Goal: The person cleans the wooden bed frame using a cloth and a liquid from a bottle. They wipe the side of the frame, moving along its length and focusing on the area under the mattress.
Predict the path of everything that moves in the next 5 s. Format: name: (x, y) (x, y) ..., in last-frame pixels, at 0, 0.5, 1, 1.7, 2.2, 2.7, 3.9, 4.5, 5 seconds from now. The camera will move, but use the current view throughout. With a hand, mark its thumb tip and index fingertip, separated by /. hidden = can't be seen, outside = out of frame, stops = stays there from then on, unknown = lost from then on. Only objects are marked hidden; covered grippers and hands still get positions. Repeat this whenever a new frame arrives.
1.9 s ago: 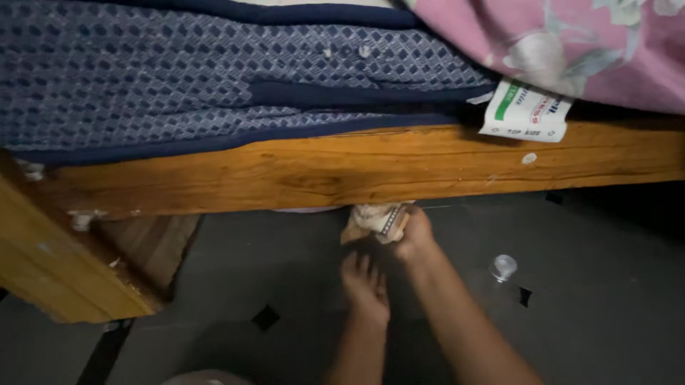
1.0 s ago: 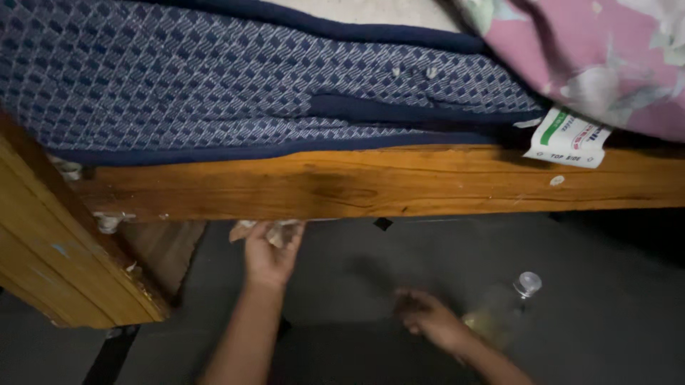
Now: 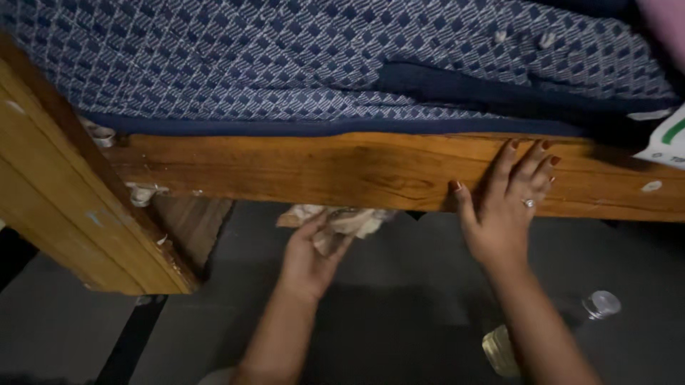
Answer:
patterned beige and grey cloth: (340, 222) (200, 219) (321, 228) (215, 217) (206, 218) (281, 217) (300, 215) (207, 216) (345, 220)
left hand: (321, 219)/(329, 205) (197, 213)/(199, 199) (310, 220)/(319, 210) (214, 209)/(217, 196) (202, 211)/(207, 200) (275, 211)/(282, 196) (290, 214)/(299, 197) (201, 211)/(213, 199) (322, 215)/(337, 205)
right hand: (454, 185)/(515, 140) (456, 196)/(515, 140) (467, 205)/(526, 146) (460, 191)/(523, 135) (465, 193)/(522, 137) (472, 193)/(521, 149) (481, 187)/(482, 184) (473, 184)/(472, 181) (472, 190)/(517, 158)

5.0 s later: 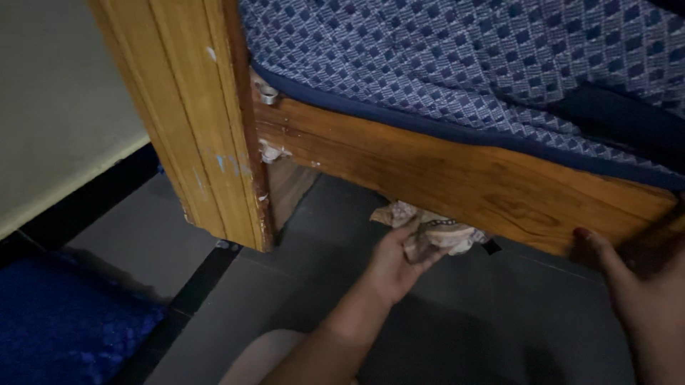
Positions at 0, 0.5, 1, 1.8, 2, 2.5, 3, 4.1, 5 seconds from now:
patterned beige and grey cloth: (430, 230) (289, 185) (343, 200) (372, 200) (406, 214) (293, 178) (437, 234) (350, 210) (306, 194)
left hand: (410, 219)/(423, 213) (283, 185)/(291, 173) (335, 191)/(348, 186) (352, 169)/(375, 173) (396, 182)/(418, 179) (297, 168)/(303, 158) (400, 209)/(415, 205) (349, 207)/(351, 200) (306, 193)/(314, 186)
right hand: (593, 239)/(658, 219) (586, 236)/outside (587, 245)/(679, 224) (589, 237)/(584, 239) (591, 237)/(585, 240) (591, 234)/(584, 233) (593, 244)/(644, 248) (599, 241)/(607, 246) (583, 239)/(679, 199)

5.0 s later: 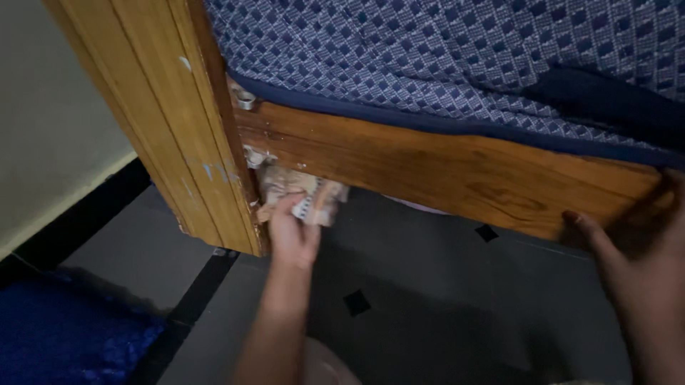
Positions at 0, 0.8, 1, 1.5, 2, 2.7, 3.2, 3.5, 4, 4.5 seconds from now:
patterned beige and grey cloth: (301, 196) (297, 194) (284, 196) (371, 217) (297, 199) (451, 239) (399, 224) (480, 252) (515, 263) (412, 227)
left hand: (300, 194)/(308, 187) (288, 194)/(287, 178) (277, 195)/(284, 175) (358, 213)/(362, 203) (291, 197)/(296, 182) (437, 230)/(440, 214) (393, 220)/(391, 193) (471, 249)/(471, 225) (506, 257)/(513, 238) (408, 222)/(409, 198)
right hand: (576, 223)/(669, 177) (578, 222)/(675, 173) (576, 222)/(677, 174) (580, 224)/(677, 178) (576, 227)/(678, 180) (578, 221)/(675, 172) (584, 218)/outside (578, 216)/outside (587, 220)/outside (578, 219)/outside

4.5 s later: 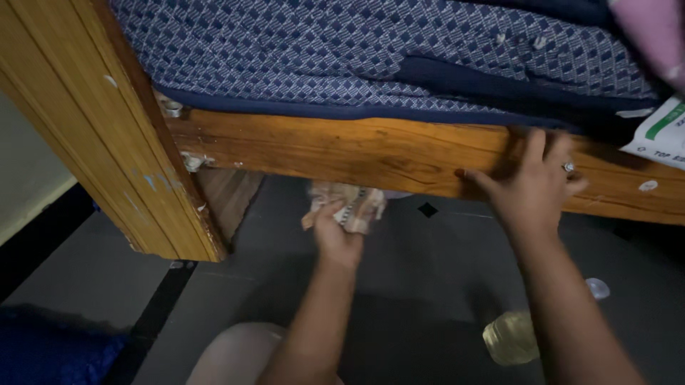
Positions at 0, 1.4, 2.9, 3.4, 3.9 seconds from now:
patterned beige and grey cloth: (346, 205) (421, 212) (397, 222) (494, 225) (429, 179)
left hand: (340, 201)/(341, 182) (414, 201)/(416, 189) (450, 138)/(466, 92) (440, 111)/(427, 110) (465, 110)/(444, 102)
right hand: (467, 177)/(531, 131) (464, 175)/(529, 131) (432, 219)/(415, 209) (518, 223)/(521, 212) (411, 222)/(416, 184)

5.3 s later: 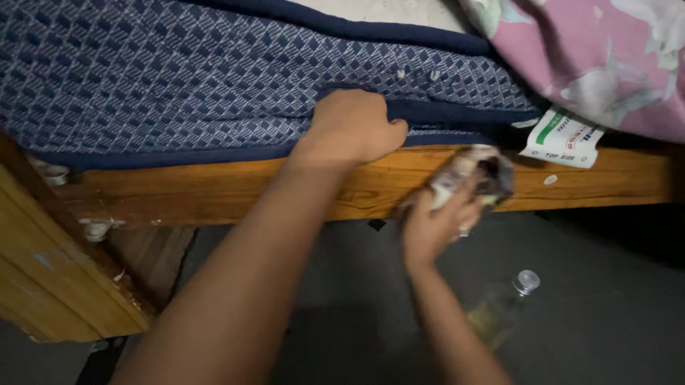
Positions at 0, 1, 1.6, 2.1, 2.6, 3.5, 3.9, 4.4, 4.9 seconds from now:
patterned beige and grey cloth: (467, 184) (431, 156) (437, 149) (488, 169) (363, 216) (491, 173) (451, 178) (458, 163) (295, 176)
left hand: (400, 125)/(371, 125) (394, 127)/(367, 127) (391, 139)/(368, 133) (381, 139)/(359, 134) (383, 139)/(366, 138) (382, 140)/(362, 136) (309, 157)/(304, 139) (206, 144)/(208, 139) (217, 138)/(211, 133)
right hand: (424, 194)/(470, 173) (405, 195)/(410, 154) (426, 193)/(424, 155) (470, 183)/(510, 160) (343, 250)/(328, 225) (461, 200)/(498, 164) (442, 218)/(452, 182) (434, 207)/(454, 161) (283, 215)/(279, 196)

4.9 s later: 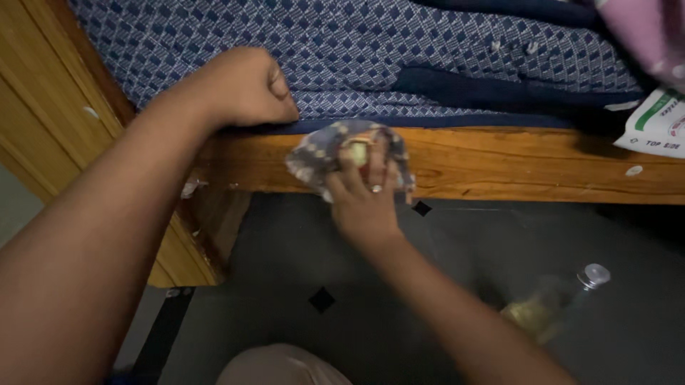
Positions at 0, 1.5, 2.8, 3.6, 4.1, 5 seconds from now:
patterned beige and grey cloth: (351, 158) (488, 156) (551, 143) (557, 148) (566, 141) (606, 153)
left hand: (288, 116)/(282, 111) (302, 182)/(282, 135) (286, 160)/(272, 125) (496, 162)/(483, 136) (516, 171)/(493, 122) (547, 162)/(499, 121)
right hand: (337, 196)/(334, 177) (459, 198)/(485, 156) (539, 183)/(557, 145) (549, 166)/(575, 123) (555, 163)/(590, 110) (607, 168)/(609, 157)

